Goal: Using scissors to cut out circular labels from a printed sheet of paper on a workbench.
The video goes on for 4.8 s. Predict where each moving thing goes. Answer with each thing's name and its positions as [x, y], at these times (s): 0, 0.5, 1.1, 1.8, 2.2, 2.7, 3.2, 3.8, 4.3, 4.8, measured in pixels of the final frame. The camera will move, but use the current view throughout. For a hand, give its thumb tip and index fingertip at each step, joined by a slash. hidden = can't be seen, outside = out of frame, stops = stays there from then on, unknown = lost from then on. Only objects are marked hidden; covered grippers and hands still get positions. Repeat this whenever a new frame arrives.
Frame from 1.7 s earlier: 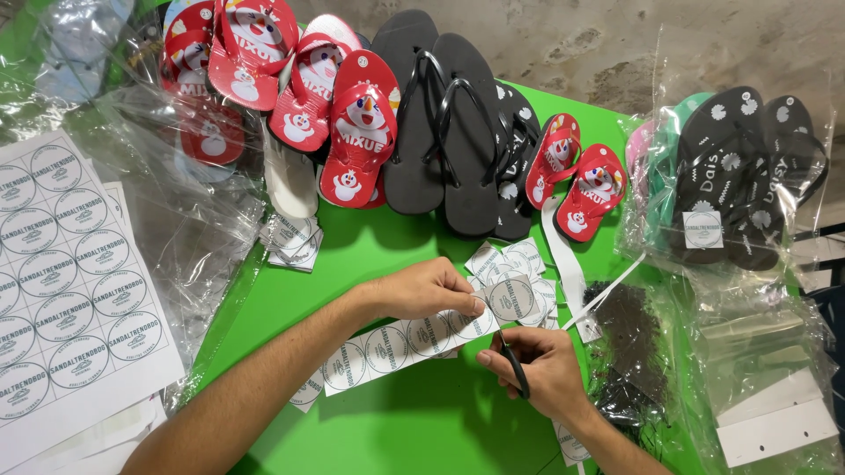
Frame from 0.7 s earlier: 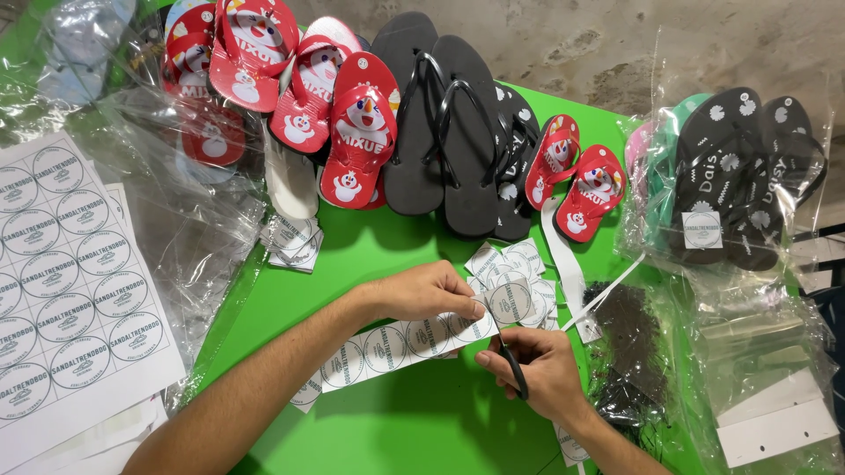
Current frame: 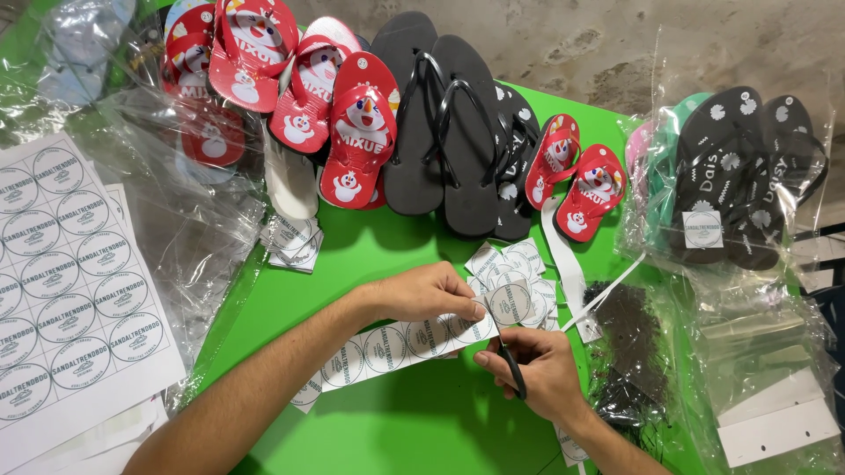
black-handled scissors: [506, 352] [505, 351] [505, 351] [504, 349] [504, 350] [505, 349] [532, 329] [551, 323] [564, 315] [511, 356]
strip of printed labels: [405, 342] [404, 341] [405, 342] [405, 341] [406, 341] [405, 340] [406, 340] [427, 336] [433, 315] [426, 314]
square label with round logo: hidden hidden hidden hidden hidden hidden hidden [492, 314] [506, 287] [493, 272]
left hand: [486, 316]/[441, 315] [486, 317]/[447, 324] [486, 318]/[443, 321] [487, 318]/[449, 326] [487, 318]/[457, 333] [487, 318]/[456, 329] [487, 317]/[447, 319] [480, 345]/[475, 340] [472, 321]/[463, 324] [467, 307]/[466, 307]
right hand: [478, 357]/[486, 358] [477, 357]/[486, 357] [476, 358]/[486, 356] [477, 357]/[486, 358] [478, 356]/[488, 357] [478, 356]/[487, 357] [506, 332]/[506, 322] [513, 327]/[527, 309] [533, 320]/[541, 304] [486, 380]/[495, 370]

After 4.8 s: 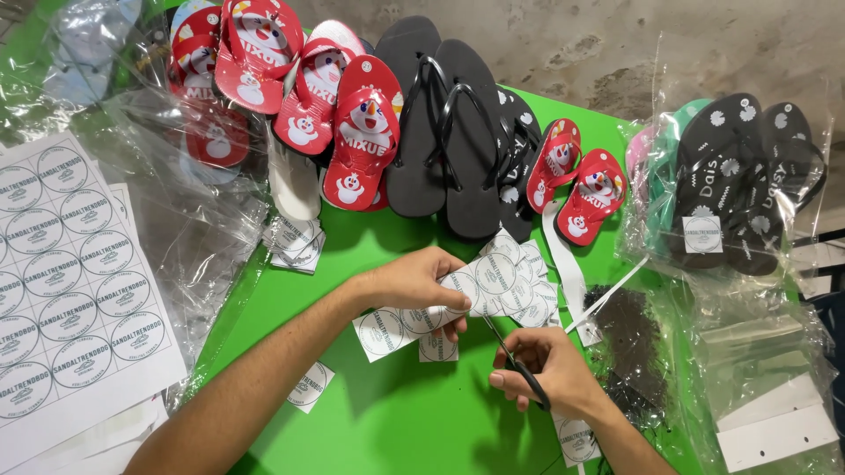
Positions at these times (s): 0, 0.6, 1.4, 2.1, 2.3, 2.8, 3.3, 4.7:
right hand: [488, 382]/[496, 372] [484, 359]/[490, 358] stops

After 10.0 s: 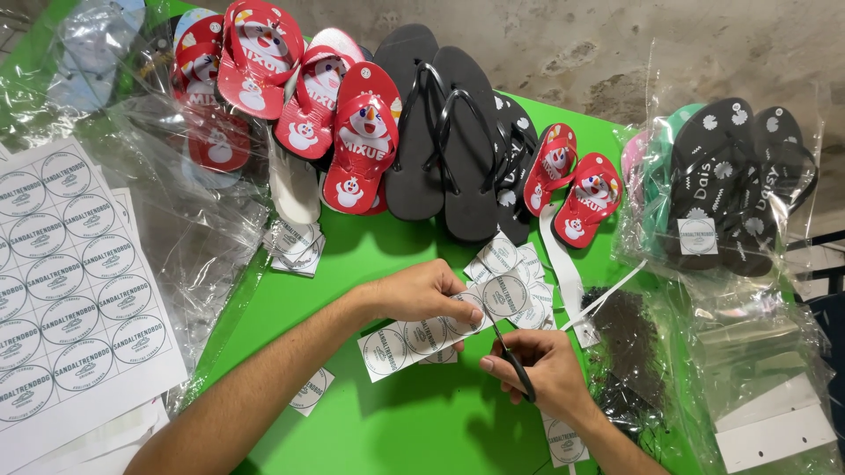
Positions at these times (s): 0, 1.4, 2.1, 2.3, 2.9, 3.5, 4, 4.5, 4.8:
left hand: [481, 317]/[456, 329] [482, 323]/[448, 330] [483, 320]/[461, 334] [483, 312]/[438, 306] stops

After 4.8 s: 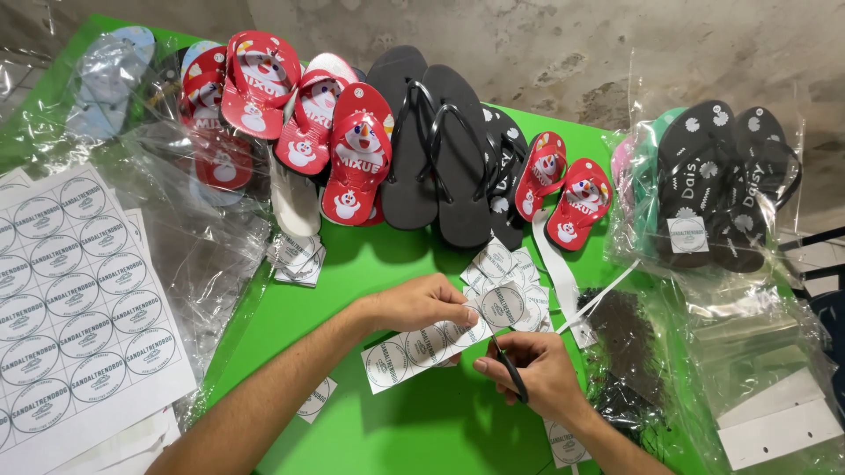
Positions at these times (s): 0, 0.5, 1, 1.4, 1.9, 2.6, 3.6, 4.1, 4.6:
black-handled scissors: [502, 355] [502, 356] [502, 354] [500, 352] [501, 350] [500, 352] [499, 351] [499, 350] [526, 334]
left hand: [480, 320]/[434, 311] [480, 322]/[435, 311] [483, 323]/[436, 312] [483, 321]/[444, 328] [484, 321]/[442, 319] [486, 325]/[441, 316] [485, 326]/[439, 315] [486, 325]/[441, 316] [473, 335]/[466, 344]
right hand: [475, 363]/[483, 367] [476, 365]/[482, 364] [474, 362]/[485, 367] [475, 363]/[485, 362] [476, 362]/[486, 363] [475, 362]/[485, 363] [475, 363]/[483, 364] [474, 364]/[482, 361] [498, 344]/[503, 331]

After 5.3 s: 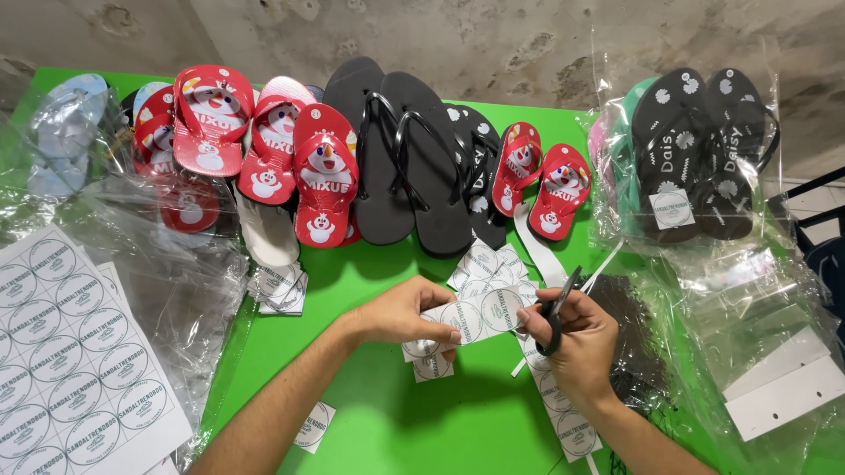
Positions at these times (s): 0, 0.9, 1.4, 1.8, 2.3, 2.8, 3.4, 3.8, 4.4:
black-handled scissors: [554, 310] [529, 327] [510, 362] [505, 361] [500, 355] stops
strip of printed labels: [462, 323] [447, 319] [438, 318] stops
left hand: [462, 341]/[449, 339] [457, 319]/[464, 326] [454, 316]/[457, 316] [457, 320]/[452, 324] [464, 319]/[451, 325] stops
right hand: [524, 315]/[536, 298] [502, 338]/[508, 324] [487, 383]/[501, 373] [481, 381]/[494, 373] [475, 373]/[483, 370] stops

